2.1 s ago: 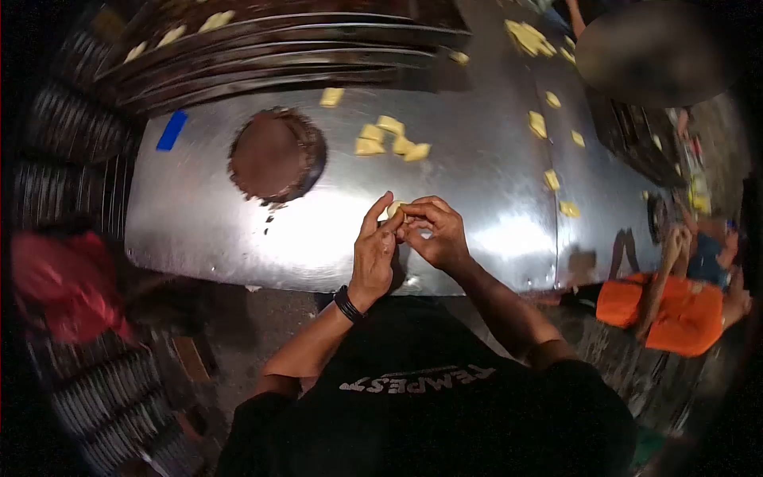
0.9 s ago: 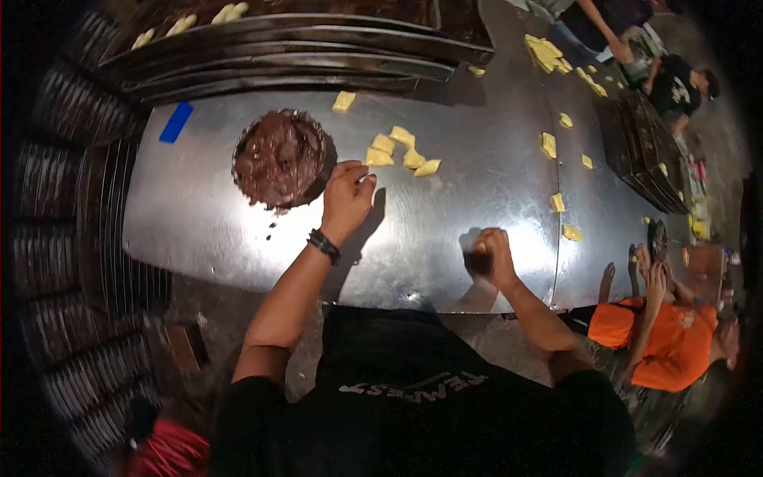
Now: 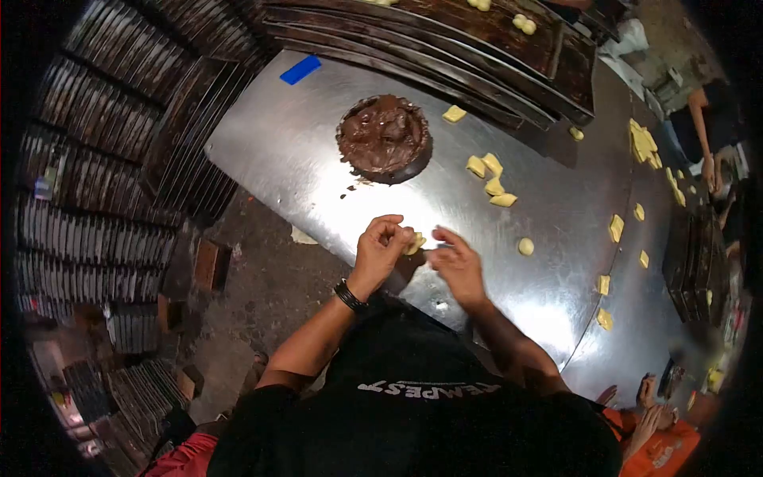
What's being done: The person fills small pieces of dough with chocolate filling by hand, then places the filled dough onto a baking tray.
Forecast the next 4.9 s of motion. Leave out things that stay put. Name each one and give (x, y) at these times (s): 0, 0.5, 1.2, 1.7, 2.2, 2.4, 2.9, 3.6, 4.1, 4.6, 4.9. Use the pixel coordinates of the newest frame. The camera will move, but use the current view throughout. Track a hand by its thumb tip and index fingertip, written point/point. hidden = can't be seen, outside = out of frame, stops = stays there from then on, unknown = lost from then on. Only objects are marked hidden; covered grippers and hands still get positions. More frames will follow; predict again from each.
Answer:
yellow dough piece: (414, 243) (354, 246) (333, 138) (343, 182) (418, 236) (400, 240) (360, 178) (330, 201) (395, 252) (406, 245) (437, 243)
left hand: (411, 234)/(403, 233) (348, 219)/(353, 215) (279, 182)/(280, 180) (279, 181)/(281, 180) (321, 189)/(337, 196) (290, 201)/(301, 206) (242, 158)/(249, 161) (302, 172)/(328, 177) (379, 232)/(385, 230) (385, 241)/(402, 240) (413, 248)/(430, 253)
right hand: (432, 258)/(439, 235) (353, 249)/(363, 220) (333, 158)/(317, 141) (340, 182)/(341, 167) (414, 236)/(418, 218) (399, 243)/(404, 229) (354, 179)/(364, 175) (321, 206)/(336, 185) (412, 261)/(410, 246) (414, 248)/(413, 239) (433, 256)/(437, 244)

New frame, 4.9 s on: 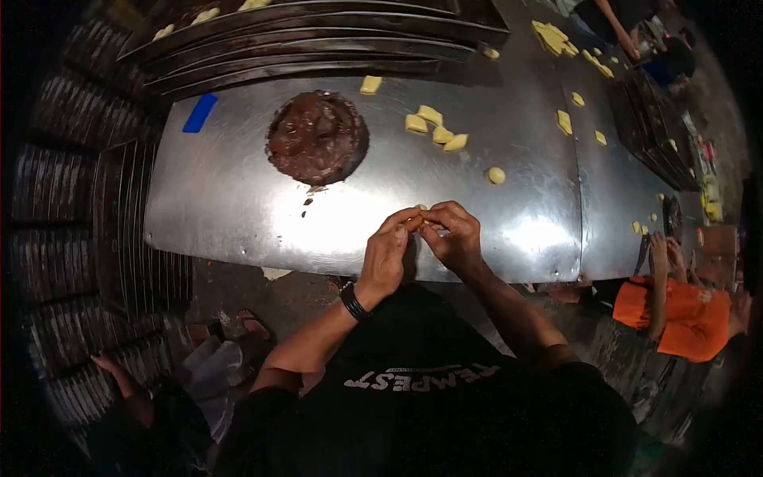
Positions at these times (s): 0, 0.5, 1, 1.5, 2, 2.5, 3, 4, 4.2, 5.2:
yellow dough piece: (421, 212) hidden hidden hidden hidden (509, 178) stops
yellow dough piece: (416, 124) (416, 124) (416, 124) (416, 124) (417, 157) (417, 202) (330, 250) (325, 136) (359, 124) (339, 172)
left hand: (408, 229)/(423, 225) (345, 233)/(349, 227) (346, 224)/(353, 222) (414, 134)/(407, 131) (426, 135)/(412, 132) (410, 173)/(415, 180) (321, 218)/(322, 230) (261, 261)/(269, 259) (268, 265)/(274, 264) (275, 208)/(298, 199)
right hand: (425, 226)/(425, 213) (451, 231)/(449, 228) (459, 224)/(456, 217) (488, 209)/(488, 204) (495, 225)/(496, 216) (521, 150)/(511, 150) (326, 254)/(327, 218) (329, 142)/(321, 125) (365, 132)/(351, 120) (361, 170)/(335, 153)

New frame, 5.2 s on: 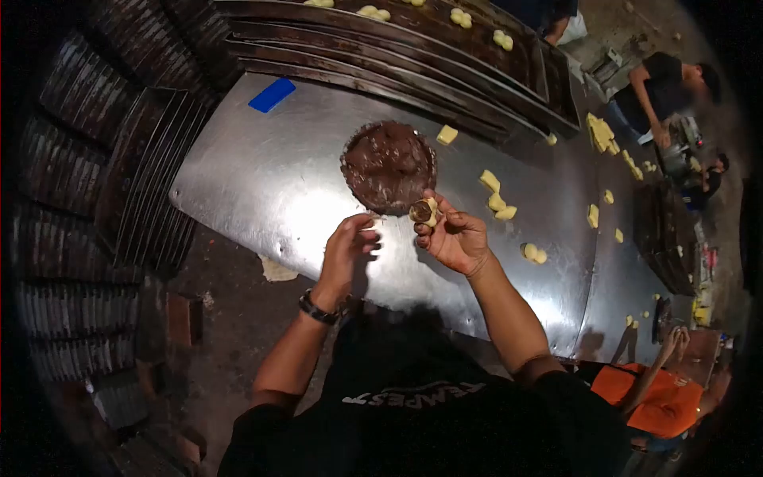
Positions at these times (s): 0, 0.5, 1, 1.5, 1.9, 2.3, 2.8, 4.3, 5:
yellow dough piece: (424, 212) (413, 289) (411, 266) hidden hidden hidden hidden (533, 238) (533, 238)
yellow dough piece: (505, 213) (505, 213) (505, 213) (505, 213) (505, 213) (505, 213) (505, 213) (444, 309) (402, 202)
left hand: (348, 222)/(368, 221) (394, 289)/(398, 283) (402, 279)/(410, 264) (384, 271)/(386, 263) (344, 292)/(345, 282) (371, 251)/(376, 243) (427, 281)/(423, 272) (450, 269)/(439, 242) (312, 233)/(318, 228)
right hand: (449, 218)/(428, 194) (432, 294)/(421, 278) (414, 277)/(419, 263) (471, 279)/(473, 276) (476, 272)/(473, 268) (494, 265)/(494, 263) (508, 289)/(509, 282) (466, 305)/(438, 272) (388, 198)/(382, 187)

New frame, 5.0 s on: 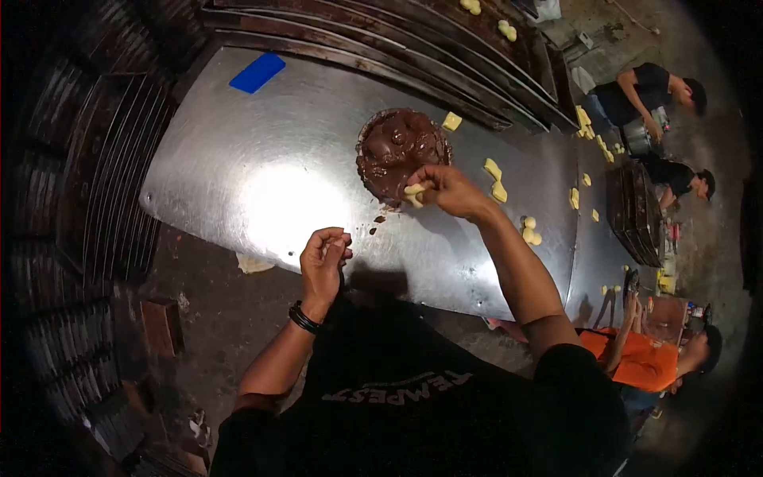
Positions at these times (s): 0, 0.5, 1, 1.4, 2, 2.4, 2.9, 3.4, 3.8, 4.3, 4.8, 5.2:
yellow dough piece: (528, 235) (528, 235) (528, 235) (528, 235) (528, 235) (528, 235) (528, 235) (528, 235) (534, 234) (557, 162) (509, 60) (509, 60)
yellow dough piece: (536, 238) (536, 238) (536, 238) (536, 238) (536, 238) (536, 238) (536, 238) (536, 238) (535, 237) (555, 173) (518, 67) (518, 67)
yellow dough piece: (529, 223) (529, 223) (529, 223) (529, 223) (529, 223) (529, 223) (529, 223) (529, 223) (538, 231) (563, 150) (508, 55) (508, 55)
yellow dough piece: (415, 193) (459, 230) (454, 280) (456, 274) hidden hidden hidden hidden (537, 234) (560, 159) (517, 62) (517, 62)
left hand: (340, 238)/(342, 231) (455, 226)/(467, 225) (459, 287)/(464, 278) (463, 293)/(466, 270) (449, 303)/(446, 298) (419, 319)/(418, 313) (438, 287)/(441, 282) (529, 203)/(522, 216) (551, 218)/(539, 230) (503, 220)/(507, 223) (387, 252)/(400, 251) (472, 257)/(479, 254)
right hand: (418, 195)/(410, 183) (494, 244)/(474, 211) (474, 283)/(467, 266) (470, 281)/(468, 269) (472, 284)/(469, 275) (471, 266)/(472, 261) (500, 273)/(500, 270) (532, 249)/(528, 248) (530, 237)/(535, 226) (570, 162)/(560, 145) (544, 42)/(546, 42) (499, 195)/(502, 187)

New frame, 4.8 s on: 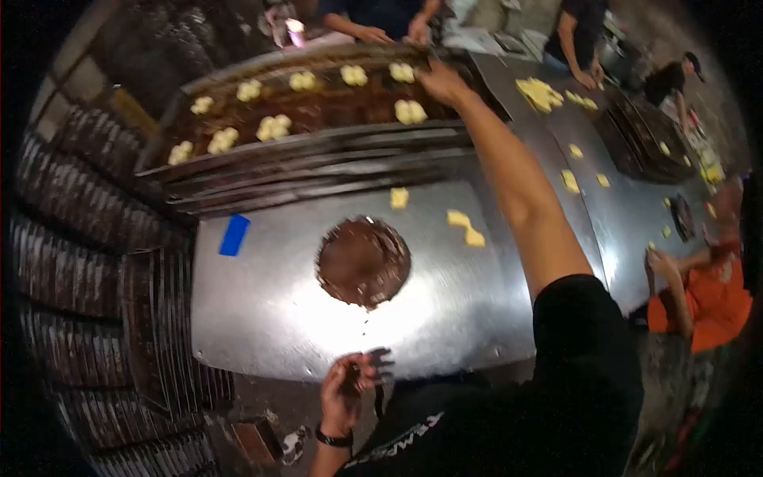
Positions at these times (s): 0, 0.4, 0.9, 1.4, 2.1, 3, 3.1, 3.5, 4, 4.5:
yellow dough piece: (475, 238) (471, 237) (480, 342) (393, 323) (366, 317) (445, 336) (426, 335) (410, 338) (485, 311) hidden
left hand: (338, 364)/(359, 356) (418, 342)/(432, 333) (463, 332)/(457, 329) (364, 353)/(378, 337) (320, 375)/(326, 365) (434, 351)/(436, 343) (422, 355)/(422, 341) (394, 351)/(406, 343) (483, 340)/(482, 310) (432, 357)/(435, 349)
right hand: (416, 71)/(424, 65) (473, 241)/(474, 230) (482, 347)/(475, 333) (402, 325)/(377, 314) (374, 318)/(360, 306) (463, 332)/(449, 315) (438, 334)/(422, 324) (418, 344)/(406, 321) (492, 319)/(490, 310) (488, 315)/(490, 312)

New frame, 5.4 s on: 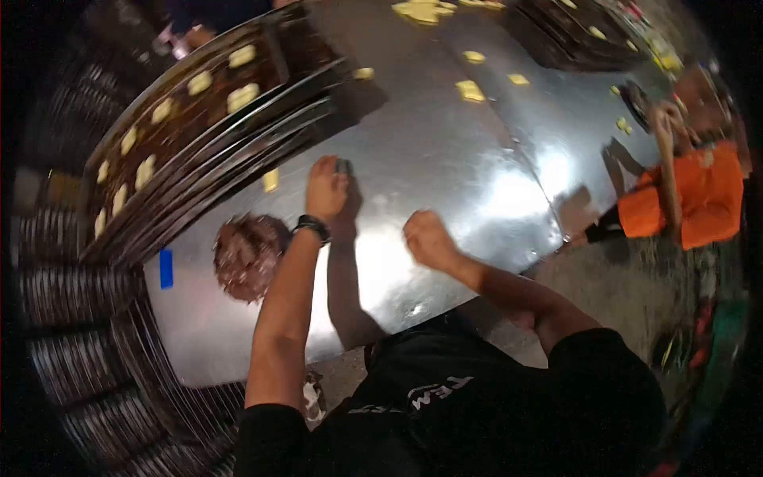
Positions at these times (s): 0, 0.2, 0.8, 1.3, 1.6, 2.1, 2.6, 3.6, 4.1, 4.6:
yellow dough piece: hidden (422, 244) (407, 176) stops
yellow dough piece: hidden hidden (307, 267) (331, 357) (238, 274) (261, 267) (270, 271) (309, 323) (337, 298) hidden
left hand: (339, 175)/(334, 158) (343, 184)/(343, 178) (292, 251)/(304, 253) (282, 357)/(273, 330) (268, 369)/(267, 362) (255, 385)/(257, 381) (265, 383)/(268, 378) (283, 342)/(282, 333) (338, 322)/(329, 304) (333, 327)/(329, 321)
right hand: (416, 242)/(413, 239) (428, 249)/(422, 238) (314, 275)/(310, 247) (307, 363)/(299, 351) (239, 297)/(222, 298) (245, 289)/(236, 277) (256, 287)/(255, 285) (312, 321)/(304, 314) (336, 311)/(328, 302) (362, 290)/(362, 285)

